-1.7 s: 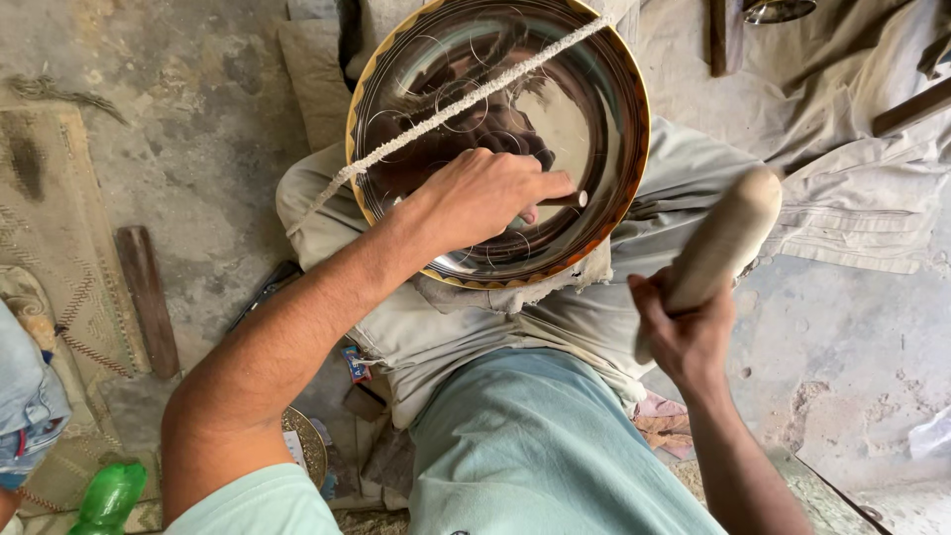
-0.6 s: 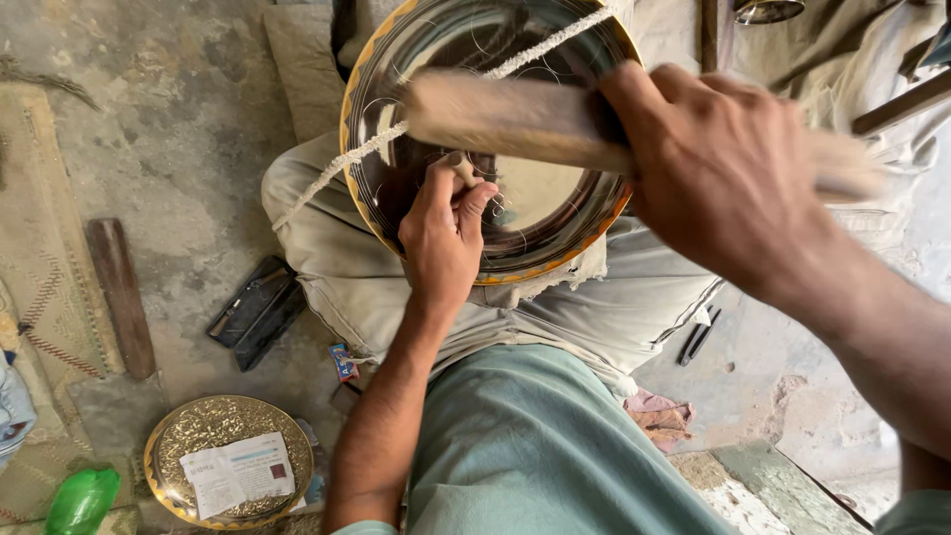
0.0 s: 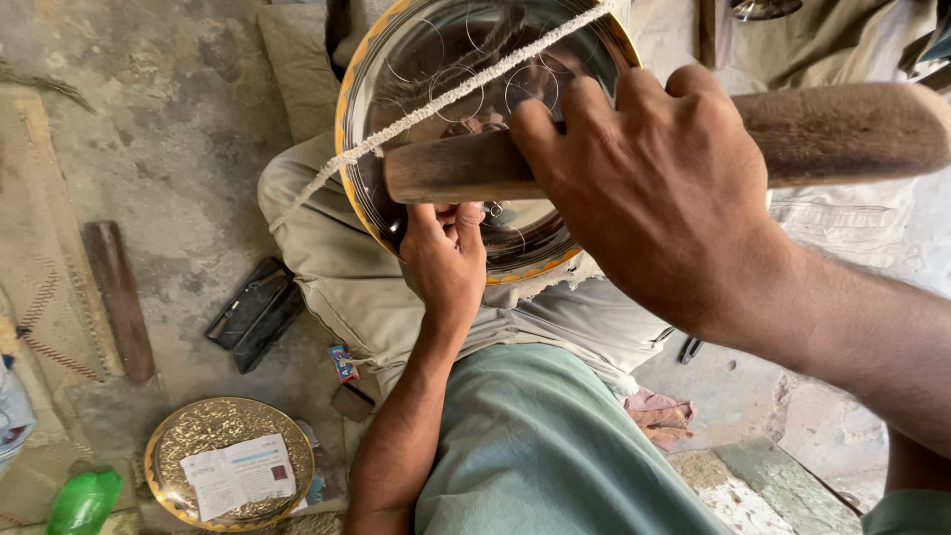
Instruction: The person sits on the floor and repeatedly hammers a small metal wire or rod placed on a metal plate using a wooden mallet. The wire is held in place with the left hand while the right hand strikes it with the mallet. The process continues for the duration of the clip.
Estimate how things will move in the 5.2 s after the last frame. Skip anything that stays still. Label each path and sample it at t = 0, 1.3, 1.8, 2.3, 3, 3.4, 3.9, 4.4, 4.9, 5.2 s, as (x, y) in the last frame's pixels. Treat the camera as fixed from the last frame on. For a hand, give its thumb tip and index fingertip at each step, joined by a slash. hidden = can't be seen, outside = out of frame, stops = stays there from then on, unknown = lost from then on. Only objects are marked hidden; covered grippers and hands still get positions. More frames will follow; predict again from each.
flat wooden mallet stick: (661, 146) (859, 174) (810, 129) (887, 41) (718, 174) (796, 162) (801, 147) (813, 148) (842, 94) (856, 72)
small metal chisel rod: (461, 210) (629, 102) (681, 58) outside (621, 108) (613, 114) (614, 99) (627, 54) (608, 46) (613, 68)
left hand: (487, 156)/(455, 151) (602, 136)/(646, 69) (660, 80)/(706, 20) (723, 15)/outside (588, 148)/(615, 100) (597, 150)/(625, 93) (587, 133)/(617, 79) (623, 78)/(614, 4) (624, 91)/(624, 19) (624, 105)/(638, 36)
right hand: (570, 155)/(582, 130) (746, 244)/(794, 214) (778, 174)/(842, 120) (840, 111)/(919, 41) (706, 233)/(764, 175) (730, 219)/(797, 169) (728, 205)/(796, 146) (772, 210)/(837, 142) (828, 161)/(909, 84) (856, 83)/(876, 0)

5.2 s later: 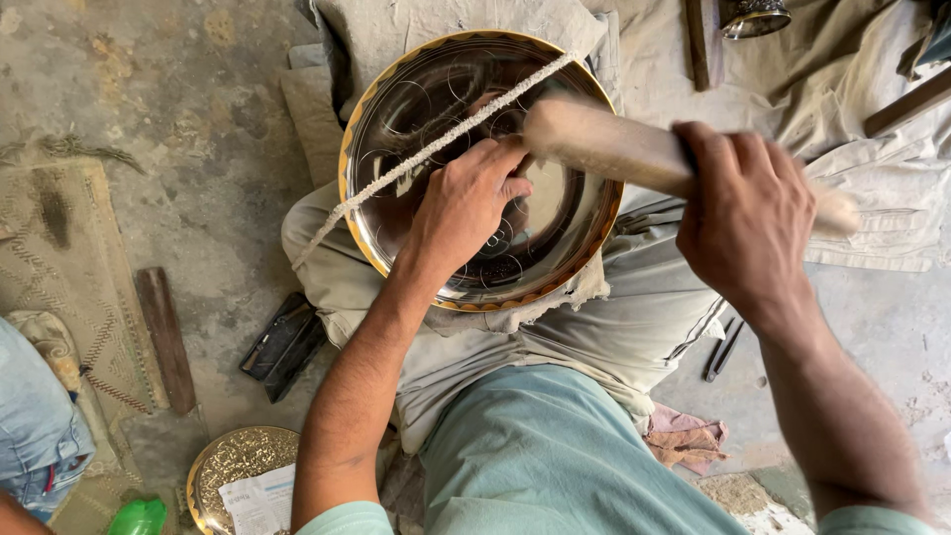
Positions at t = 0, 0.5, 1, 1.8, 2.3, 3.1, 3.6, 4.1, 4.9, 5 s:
flat wooden mallet stick: (684, 163) (586, 116) (647, 105) (674, 229) (689, 248) (687, 159) (630, 135) (654, 135) (667, 277) (639, 272)
small metal chisel rod: (522, 165) (467, 180) (494, 169) (553, 196) (511, 163) (505, 172) (468, 196) (487, 175) (557, 225) (556, 212)
left hand: (533, 188)/(534, 144) (496, 177)/(474, 177) (523, 195)/(499, 161) (533, 211)/(556, 184) (531, 187)/(526, 134) (525, 191)/(509, 151) (490, 193)/(471, 197) (514, 189)/(491, 157) (525, 214)/(545, 208) (518, 205)/(557, 201)
right hand: (689, 169)/(682, 120) (631, 110)/(605, 71) (682, 111)/(663, 32) (666, 267)/(706, 213) (656, 301)/(692, 256) (687, 160)/(665, 120) (588, 129)/(561, 83) (669, 145)/(635, 99) (646, 299)/(691, 256) (645, 302)/(674, 254)

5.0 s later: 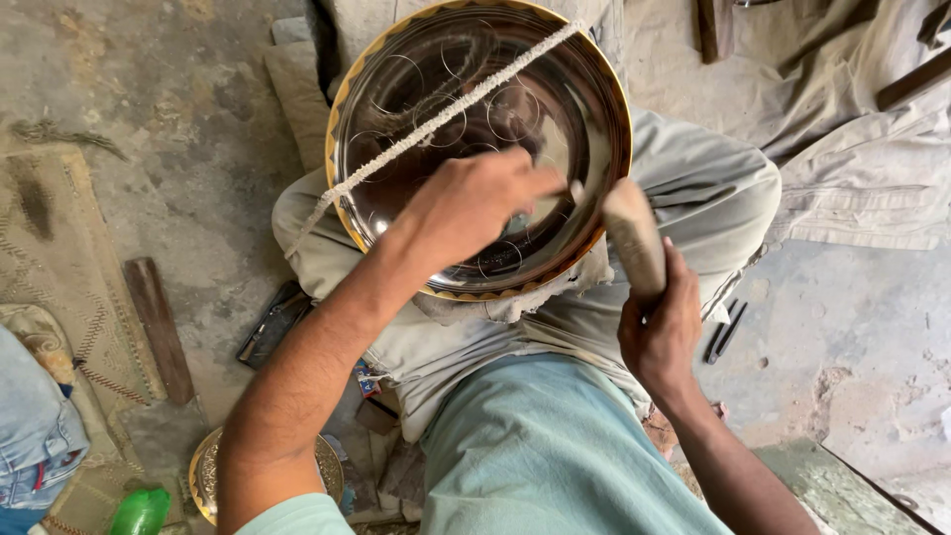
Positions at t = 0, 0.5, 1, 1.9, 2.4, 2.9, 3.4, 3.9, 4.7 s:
flat wooden mallet stick: (640, 253) (690, 177) (646, 109) (616, 98) (649, 203) (671, 239) (713, 166) (637, 152) (664, 108)
small metal chisel rod: (556, 192) (515, 147) (485, 155) (473, 162) (540, 181) (511, 152) (516, 154) (494, 164) (454, 189)
left hand: (517, 184)/(557, 180) (515, 178)/(513, 127) (510, 171)/(488, 137) (500, 175)/(475, 156) (517, 188)/(539, 165) (525, 183)/(526, 143) (514, 187)/(512, 141) (508, 186)/(498, 142) (478, 190)/(457, 191)
right hand: (646, 283)/(677, 234) (687, 235)/(725, 173) (645, 110)/(638, 63) (637, 113)/(615, 46) (671, 242)/(685, 177) (642, 277)/(680, 233) (682, 227)/(724, 176) (648, 164)/(641, 98) (563, 129)/(524, 77)

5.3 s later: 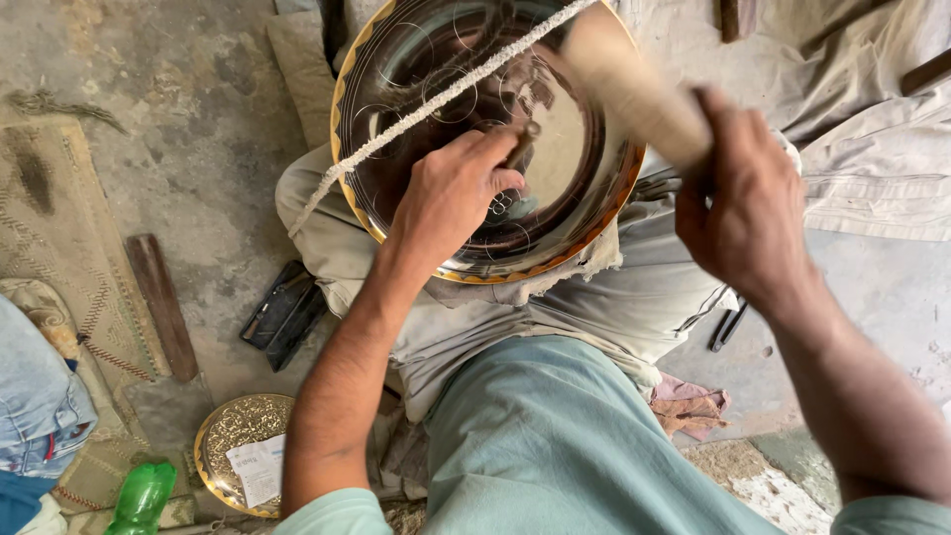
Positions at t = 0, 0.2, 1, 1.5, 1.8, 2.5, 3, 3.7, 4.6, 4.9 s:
flat wooden mallet stick: (673, 126) (679, 165) (695, 200) (678, 160) (667, 148) (593, 106) (611, 88) (634, 227) (694, 154) (626, 138)
small metal chisel rod: (519, 150) (537, 166) (481, 144) (504, 145) (521, 148) (445, 193) (462, 164) (545, 184) (501, 150) (498, 153)
left hand: (524, 181)/(524, 131) (527, 183)/(541, 148) (508, 159)/(492, 126) (515, 173)/(506, 126) (506, 180)/(517, 133) (469, 179)/(444, 178) (493, 171)/(466, 163) (516, 194)/(541, 172) (504, 177)/(492, 131) (503, 188)/(493, 150)
right hand: (701, 163)/(693, 84) (684, 204)/(718, 140) (659, 247)/(694, 209) (661, 213)/(699, 162) (677, 171)/(687, 110) (526, 127)/(489, 77) (595, 102)/(582, 45) (646, 259)/(664, 213) (660, 206)/(706, 156) (656, 157)/(660, 88)

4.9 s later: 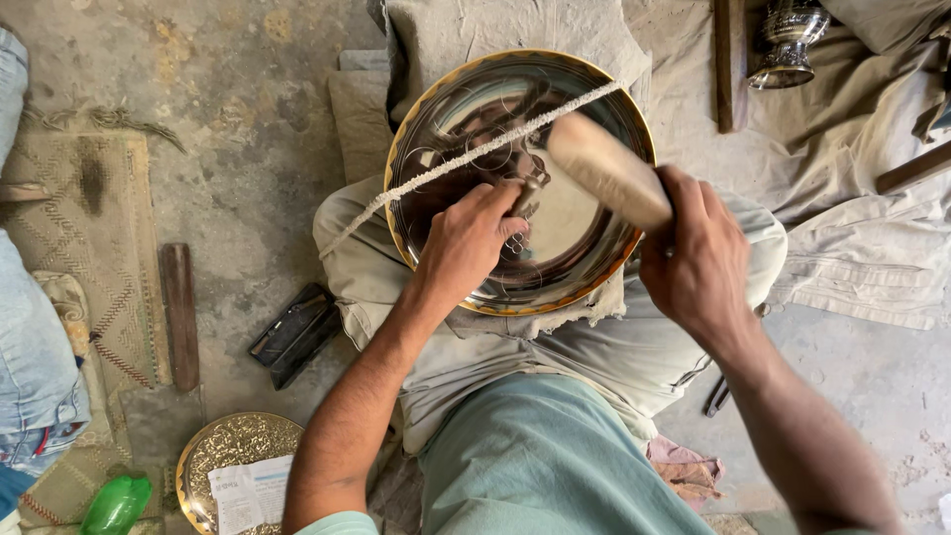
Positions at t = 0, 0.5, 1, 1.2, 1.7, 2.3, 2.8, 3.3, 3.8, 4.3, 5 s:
flat wooden mallet stick: (639, 196) (578, 177) (613, 173) (563, 161) (634, 159) (658, 293) (693, 245) (641, 183) (584, 160) (564, 201) (574, 185)
small metal chisel rod: (523, 201) (468, 226) (472, 232) (479, 218) (512, 209) (561, 255) (494, 200) (504, 205) (481, 215) (466, 240) (473, 244)
left hand: (525, 231)/(519, 198) (496, 223)/(473, 227) (498, 226)/(476, 226) (508, 222)/(483, 226) (529, 226)/(511, 198) (529, 253)/(552, 242) (512, 213)/(494, 181) (517, 222)/(502, 192) (504, 222)/(484, 215) (493, 235)/(462, 226) (498, 232)/(472, 233)
right hand: (664, 215)/(670, 157) (579, 175)/(542, 131) (549, 185)/(523, 138) (588, 158)/(563, 109) (664, 208)/(677, 140) (641, 315)/(682, 281) (649, 283)/(683, 258) (643, 192)/(638, 141) (609, 161)/(588, 122) (568, 197)/(561, 155) (526, 186)/(534, 161)

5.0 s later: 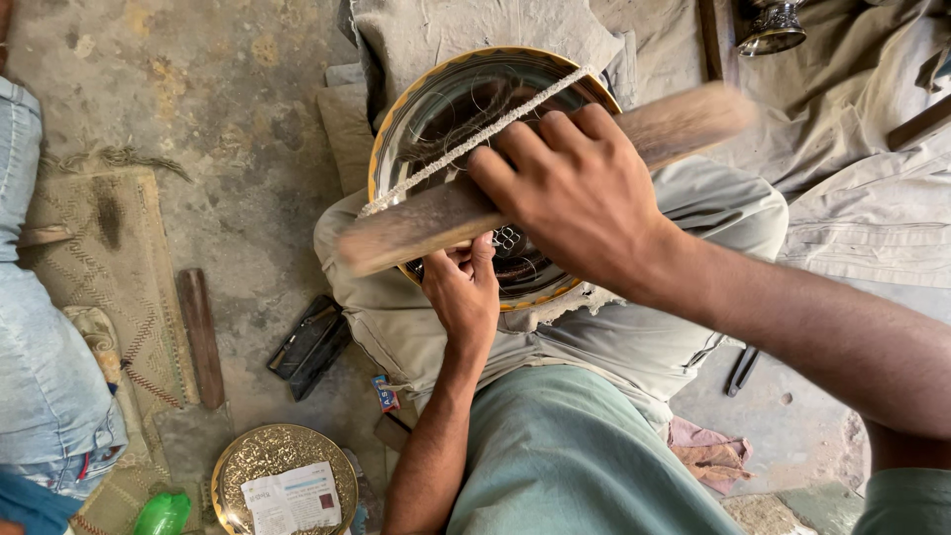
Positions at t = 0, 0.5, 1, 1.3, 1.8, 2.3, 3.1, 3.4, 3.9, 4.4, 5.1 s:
flat wooden mallet stick: (547, 178) (644, 159) (615, 225) (644, 281) (683, 266) (657, 176) (645, 143) (648, 162) (607, 163) (535, 184) (652, 183)
small metal chisel rod: (464, 245) (481, 217) (532, 222) (555, 242) (502, 206) (471, 206) (472, 228) (466, 246) (458, 247) (467, 246) (524, 219)
left hand: (486, 231)/(462, 234) (512, 225)/(483, 225) (528, 235)/(536, 208) (531, 247)/(549, 236) (523, 225)/(516, 202) (496, 220)/(472, 199) (497, 225)/(471, 231) (484, 231)/(466, 228) (491, 237)/(467, 244) (497, 235)/(475, 240) (533, 239)/(524, 212)
right hand: (501, 184)/(504, 159) (591, 152)/(609, 139) (634, 251)/(658, 235) (629, 297)/(665, 276) (636, 300)/(669, 289) (643, 230)/(673, 169) (565, 142)/(542, 116) (577, 169)/(552, 143) (579, 150)/(544, 114) (542, 182)/(504, 138) (672, 213)/(672, 152)

